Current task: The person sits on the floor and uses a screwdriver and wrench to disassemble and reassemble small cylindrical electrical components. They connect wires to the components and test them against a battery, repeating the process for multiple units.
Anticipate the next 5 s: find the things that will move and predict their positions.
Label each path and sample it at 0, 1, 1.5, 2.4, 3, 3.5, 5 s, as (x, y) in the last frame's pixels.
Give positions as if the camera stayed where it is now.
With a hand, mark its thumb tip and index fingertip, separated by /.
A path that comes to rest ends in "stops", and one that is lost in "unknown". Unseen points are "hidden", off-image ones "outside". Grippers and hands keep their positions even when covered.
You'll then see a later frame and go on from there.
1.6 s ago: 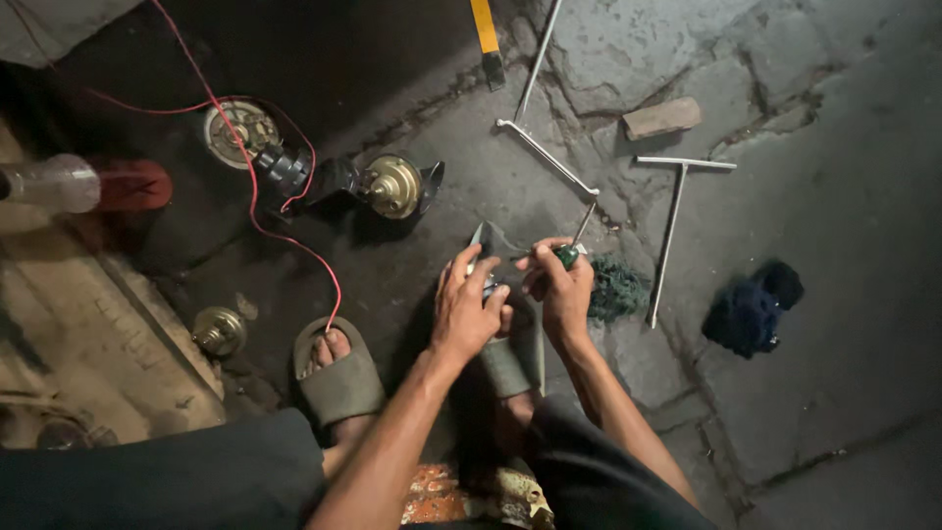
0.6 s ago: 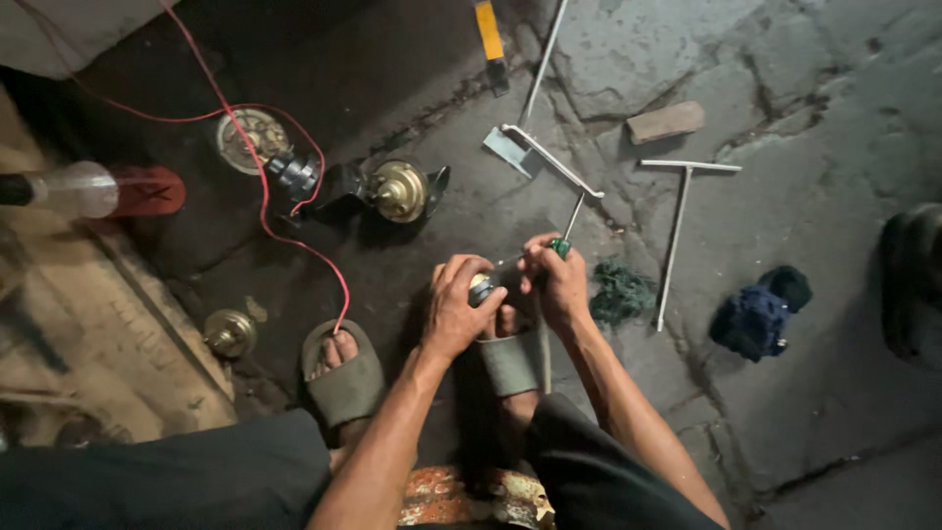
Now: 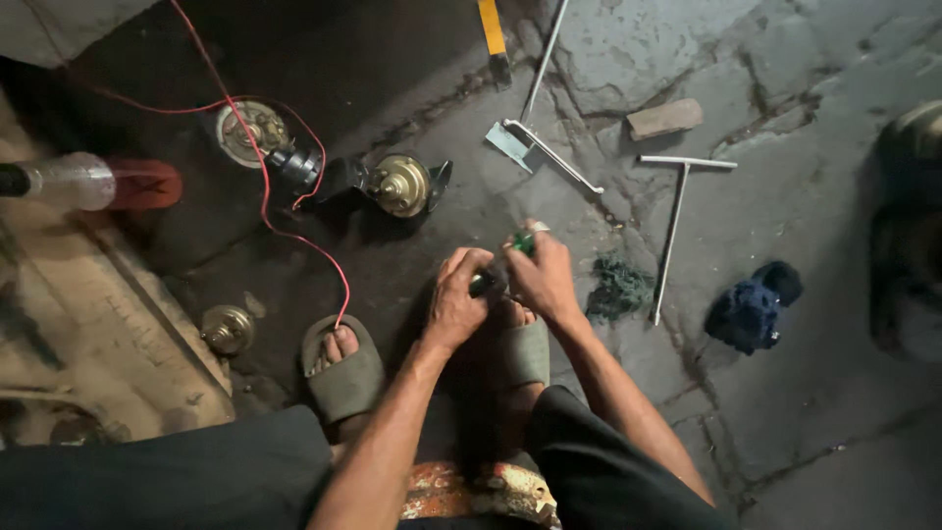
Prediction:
short green-handled screwdriver: (523, 243) (532, 313) (524, 312) (522, 312) (521, 303) stops
left hand: (497, 284)/(491, 259) (506, 276)/(486, 259) stops
right hand: (519, 244)/(520, 239) (523, 320)/(534, 308) (524, 317)/(536, 308) (529, 301)/(531, 310) (518, 317)/(526, 307) (521, 314)/(533, 311) (534, 312)/(539, 313)

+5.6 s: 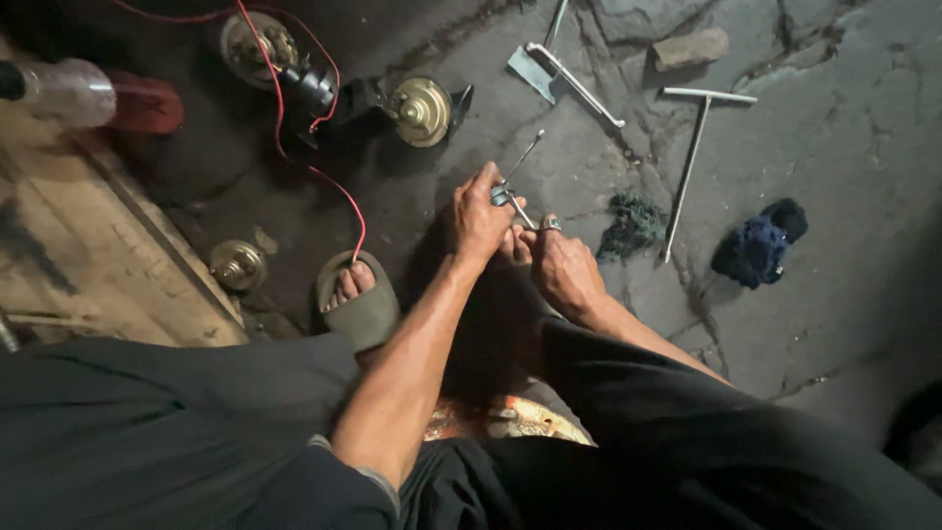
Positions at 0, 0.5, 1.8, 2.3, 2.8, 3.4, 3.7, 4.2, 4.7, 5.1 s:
brass and black horn: (497, 196) (501, 197) (496, 194) hidden hidden (519, 201) stops
short green-handled screwdriver: (533, 228) (534, 229) (524, 222) (545, 156) (569, 164) (594, 166) (590, 173) (593, 171) (587, 178) (583, 180)
small steel wrench: (524, 156) (527, 158) (525, 152) hidden hidden (546, 182) (542, 186) (540, 187) hidden hidden
left hand: (523, 199)/(500, 184) (524, 202)/(500, 185) (524, 195)/(501, 175) (491, 208)/(495, 180) unknown
right hand: (537, 236)/(544, 236) (532, 232)/(539, 248) (535, 224)/(536, 248) (522, 161)/(523, 161) (560, 163)/(552, 165) (576, 168)/(568, 170) (571, 170)/(562, 173) (566, 173)/(558, 176) (557, 175)/(552, 180) (554, 176)/(550, 183)

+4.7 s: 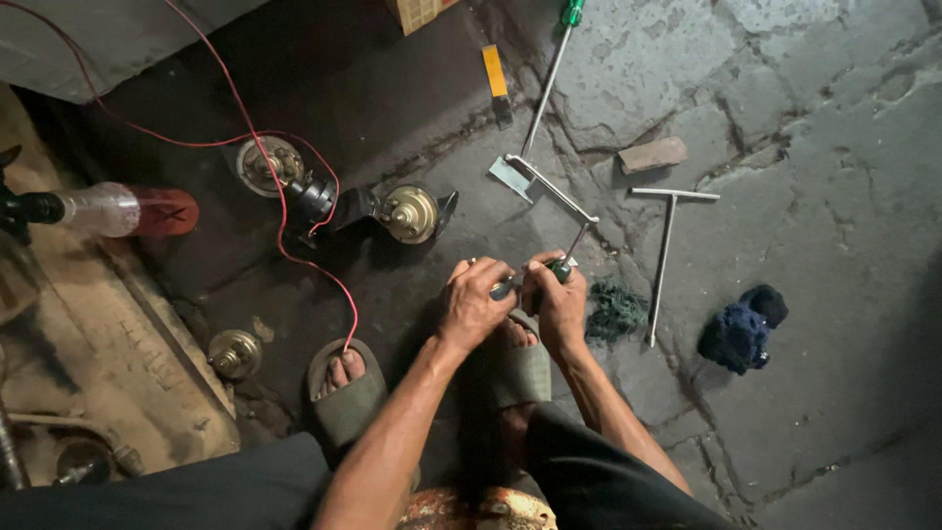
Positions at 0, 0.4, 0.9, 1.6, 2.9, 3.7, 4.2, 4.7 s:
brass and black horn: (500, 287) (501, 288) (504, 280) (498, 276) (494, 281) (492, 286) (573, 326) (586, 305)
short green-handled screwdriver: (562, 265) (559, 267) (539, 274) (566, 254) (556, 260) (579, 256) hidden hidden
small steel wrench: hidden hidden hidden (524, 262) (514, 268) (547, 273) (590, 244) (615, 247)
left hand: (515, 289)/(509, 274) (521, 289)/(509, 277) (516, 284)/(511, 275) (517, 278)/(504, 264) (515, 282)/(499, 262) (514, 298)/(502, 253) (592, 388)/(621, 238) (571, 347)/(587, 231)
right hand: (536, 263)/(531, 269) (533, 265)/(530, 271) (519, 270)/(522, 273) (547, 255)/(540, 256) (527, 261)/(526, 266) (560, 260)/(559, 262) (612, 295)/(563, 264) (564, 355)/(630, 274)

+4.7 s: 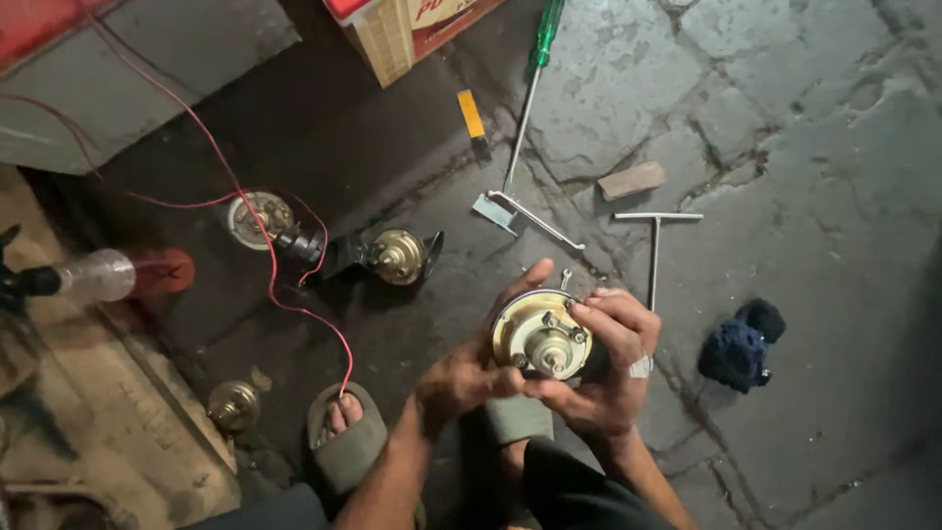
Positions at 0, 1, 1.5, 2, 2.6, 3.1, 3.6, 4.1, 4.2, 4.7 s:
brass and black horn: (542, 337) (554, 313) (541, 316) (529, 319) (447, 320) (455, 309) (464, 298) stops
small steel wrench: (565, 281) (598, 270) (579, 280) (561, 289) hidden hidden hidden hidden hidden hidden
round brass horn housing: (234, 405) (234, 405) (234, 405) (234, 405) (234, 405) (234, 405) (281, 368) (281, 377) (293, 367) (240, 380)
left hand: (521, 380)/(543, 266) (516, 290)/(541, 283) (566, 253)/(585, 228) (513, 314)/(530, 271) outside (261, 405)/(239, 385) (294, 381)/(271, 363) (306, 379)/(301, 344) (323, 371)/(321, 335) (198, 364)/(225, 337)
right hand: (523, 387)/(582, 306) (560, 310)/(567, 301) unknown

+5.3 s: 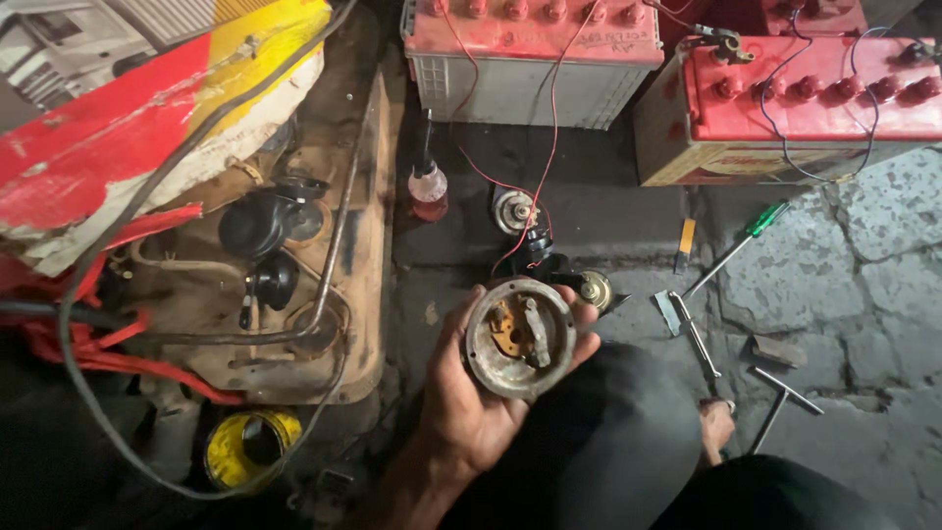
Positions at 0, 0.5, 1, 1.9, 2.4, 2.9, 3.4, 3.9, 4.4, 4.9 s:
small steel wrench: hidden hidden hidden (623, 524) outside outside outside outside outside outside
round brass horn housing: (520, 339) hidden hidden outside hidden hidden hidden outside outside outside
left hand: (469, 291)/(549, 290) (456, 339)/(543, 331) (574, 421)/(646, 437) (586, 445)/(632, 475) (529, 400)/(557, 391) (570, 461)/(580, 426) (564, 443)/(611, 455) (667, 471)/(703, 498) (686, 479)/(716, 507) (688, 482)/(722, 504)
right hand: (691, 378)/(700, 388) (712, 357)/(715, 364) (864, 465)/(854, 445) outside (528, 515)/(536, 511) (640, 527)/outside outside outside outside outside

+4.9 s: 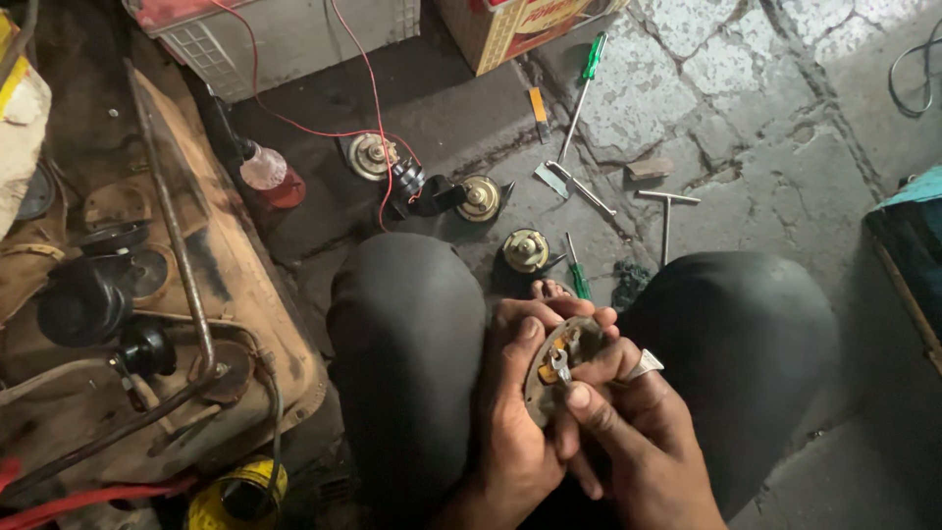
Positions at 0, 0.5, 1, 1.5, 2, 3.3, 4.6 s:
small steel wrench: (568, 380) (586, 422) (628, 417) (569, 380) (565, 380) (598, 382) (576, 395)
round brass horn housing: (562, 371) (554, 372) (554, 376) (557, 378) (560, 381) (570, 402) (551, 415)
left hand: (525, 326)/(554, 327) (511, 319)/(546, 327) (509, 324)/(546, 314) (524, 330)/(552, 334) (524, 330)/(553, 334) (529, 332)/(564, 340) (525, 331)/(606, 341)
right hand: (585, 385)/(581, 383) (590, 402)/(570, 408) (712, 419)/(670, 463) (585, 394)/(595, 390) (574, 396)/(586, 387) (614, 394)/(647, 346) (622, 441)/(569, 395)

